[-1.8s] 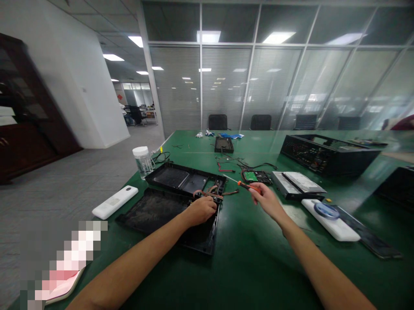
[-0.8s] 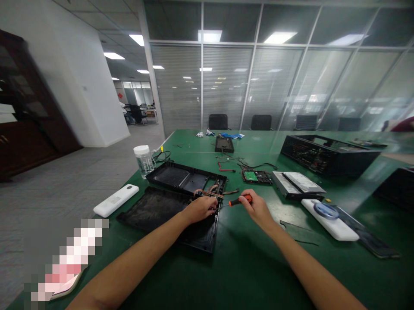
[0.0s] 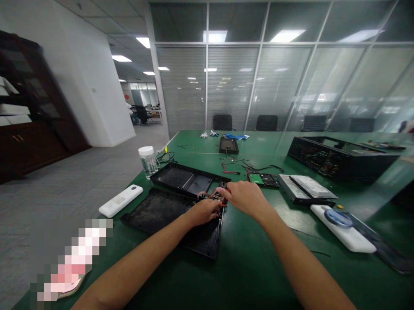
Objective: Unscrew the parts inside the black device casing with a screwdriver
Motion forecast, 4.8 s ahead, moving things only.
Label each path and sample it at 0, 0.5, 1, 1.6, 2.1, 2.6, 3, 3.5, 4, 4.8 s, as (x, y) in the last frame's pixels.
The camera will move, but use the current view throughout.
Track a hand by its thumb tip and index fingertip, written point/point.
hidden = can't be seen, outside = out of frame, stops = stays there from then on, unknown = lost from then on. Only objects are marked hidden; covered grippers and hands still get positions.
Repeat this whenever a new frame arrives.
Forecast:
orange and black screwdriver: (224, 202) (224, 203) (225, 204) (270, 189) (230, 308) (223, 244) (240, 225) (256, 208) (246, 218) (247, 218)
black casing with ribbon cables: (190, 181) (190, 181) (190, 181) (190, 181) (191, 183) (194, 183) (191, 217) (180, 221) (181, 219) (181, 218)
black cover panel with small gold board: (173, 220) (174, 221) (174, 220) (173, 220) (192, 237) (195, 218) (197, 202) (200, 185) stops
left hand: (217, 217)/(221, 210) (217, 216)/(223, 209) (217, 216)/(223, 209) (213, 226)/(224, 220) (194, 198)/(194, 195) (200, 203)/(201, 198) (187, 246)/(185, 242) (178, 250)/(183, 240) (202, 204)/(202, 207) (222, 210)/(224, 213)
right hand: (221, 190)/(229, 192) (224, 189)/(232, 192) (223, 190)/(233, 196) (262, 203)/(258, 202) (230, 292)/(230, 285) (226, 243)/(227, 237) unknown

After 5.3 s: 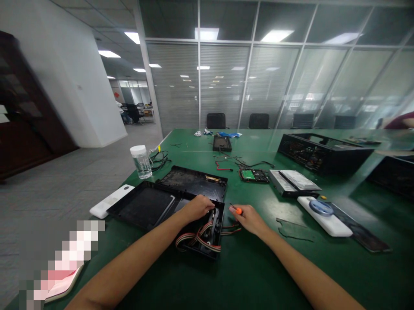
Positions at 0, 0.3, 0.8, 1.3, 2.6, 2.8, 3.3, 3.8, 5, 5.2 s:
orange and black screwdriver: (241, 208) (243, 206) (245, 190) (239, 207) (214, 200) (214, 199) (213, 197) (230, 195) (238, 248) (239, 259)
black casing with ribbon cables: (171, 214) (171, 213) (171, 213) (171, 214) (171, 213) (172, 214) (171, 214) (170, 213) (189, 220) (193, 221)
left hand: (213, 208)/(215, 210) (213, 209)/(215, 210) (212, 209)/(215, 210) (212, 211)/(214, 210) (210, 210)/(213, 211) (210, 211)/(214, 212) (209, 211)/(213, 211) (210, 210)/(213, 210) (197, 197)/(200, 194) (197, 197)/(199, 194)

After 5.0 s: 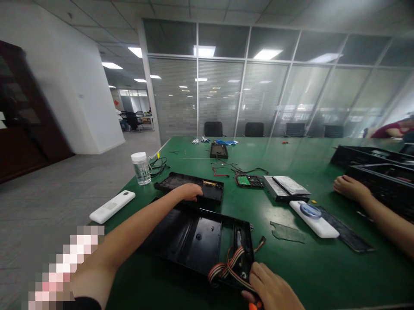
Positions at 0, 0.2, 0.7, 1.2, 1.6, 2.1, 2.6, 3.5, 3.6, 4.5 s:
orange and black screwdriver: (234, 249) (236, 259) (223, 200) (241, 205) (237, 206) (239, 203) (238, 188) (230, 208) (229, 208) (214, 202)
black casing with ribbon cables: (189, 222) (192, 223) (188, 187) stops
black cover panel with small gold board: (193, 187) (194, 185) (181, 228) (174, 222) (172, 220) stops
left hand: (196, 201)/(198, 199) (196, 201)/(198, 197) (180, 255)/(181, 255) (203, 230)/(206, 223) (212, 218)/(211, 220) (215, 217)/(212, 220) unknown

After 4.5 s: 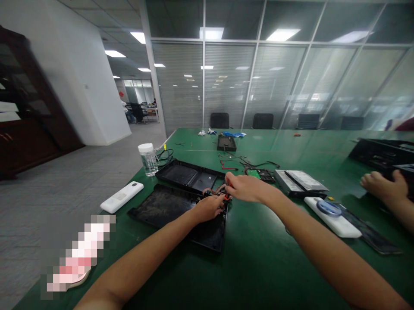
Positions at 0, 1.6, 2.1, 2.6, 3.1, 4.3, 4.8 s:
orange and black screwdriver: (226, 196) (247, 299) (239, 243) (249, 219) (256, 201) (257, 203) (250, 198)
black casing with ribbon cables: (194, 177) (196, 179) (198, 179) (196, 218) (181, 214) (179, 210) (180, 211)
black cover panel with small gold board: (179, 215) (197, 230) (201, 213) (200, 195) (200, 180) stops
left hand: (221, 211)/(225, 205) (196, 194)/(199, 188) (200, 202)/(202, 199) (190, 248)/(190, 250) (182, 235)/(182, 229) (220, 205)/(223, 207) (219, 207)/(222, 210)
right hand: (223, 185)/(230, 185) (239, 282)/(240, 278) (239, 235)/(238, 234) unknown

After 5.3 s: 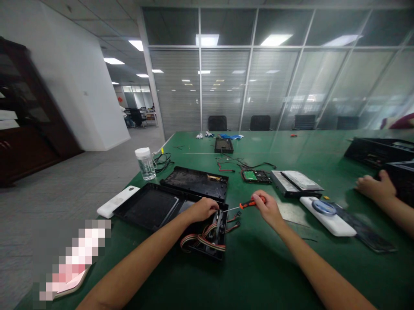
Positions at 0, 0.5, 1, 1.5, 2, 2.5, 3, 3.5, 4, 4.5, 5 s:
orange and black screwdriver: (242, 206) (239, 207) (237, 208) (237, 208) (224, 200) (223, 200) (231, 202) (254, 202) (232, 278) (235, 257) (242, 218)
black casing with ribbon cables: (176, 214) (180, 215) (179, 214) (179, 215) (179, 215) (178, 215) (178, 215) (179, 215) (189, 229) (192, 222) (191, 196)
black cover panel with small gold board: (195, 183) (195, 183) (195, 183) (195, 183) (195, 183) (195, 183) (195, 183) (195, 183) (196, 184) (197, 179) (180, 204)
left hand: (216, 212)/(220, 212) (219, 215)/(222, 215) (218, 215)/(222, 215) (218, 215)/(222, 215) (217, 215)/(221, 216) (217, 215)/(220, 217) (218, 215)/(221, 216) (194, 206)/(196, 207) (201, 194)/(201, 190) (200, 194)/(201, 193) (184, 231)/(182, 233)
right hand: (254, 196)/(253, 201) (250, 199)/(249, 203) (246, 201)/(246, 204) (247, 201)/(247, 205) (224, 188)/(226, 187) (220, 189)/(227, 188) (234, 188)/(238, 196) (245, 207)/(248, 210) (232, 287)/(231, 278) (237, 262)/(235, 256) unknown

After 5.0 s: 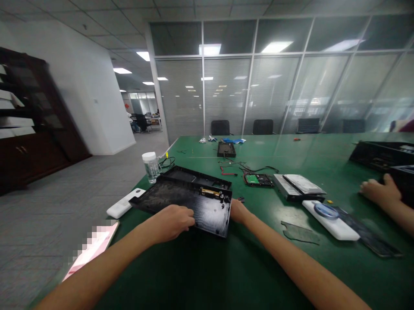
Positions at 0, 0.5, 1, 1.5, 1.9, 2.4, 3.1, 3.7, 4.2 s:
orange and black screwdriver: (243, 220) (248, 194) (237, 204) (237, 202) (238, 199) (240, 197) (244, 208) (239, 208) (228, 204)
black casing with ribbon cables: (194, 198) (194, 182) stops
black cover panel with small gold board: (184, 205) (182, 221) (182, 218) (182, 218) (182, 218) (182, 218) (180, 221) stops
left hand: (188, 230)/(187, 232) (187, 249)/(192, 239) (216, 224)/(221, 216) (217, 222)/(221, 221) (222, 213)/(222, 217) (225, 213)/(223, 214) (221, 219)/(222, 220) (221, 219)/(227, 208) (221, 219)/(225, 208)

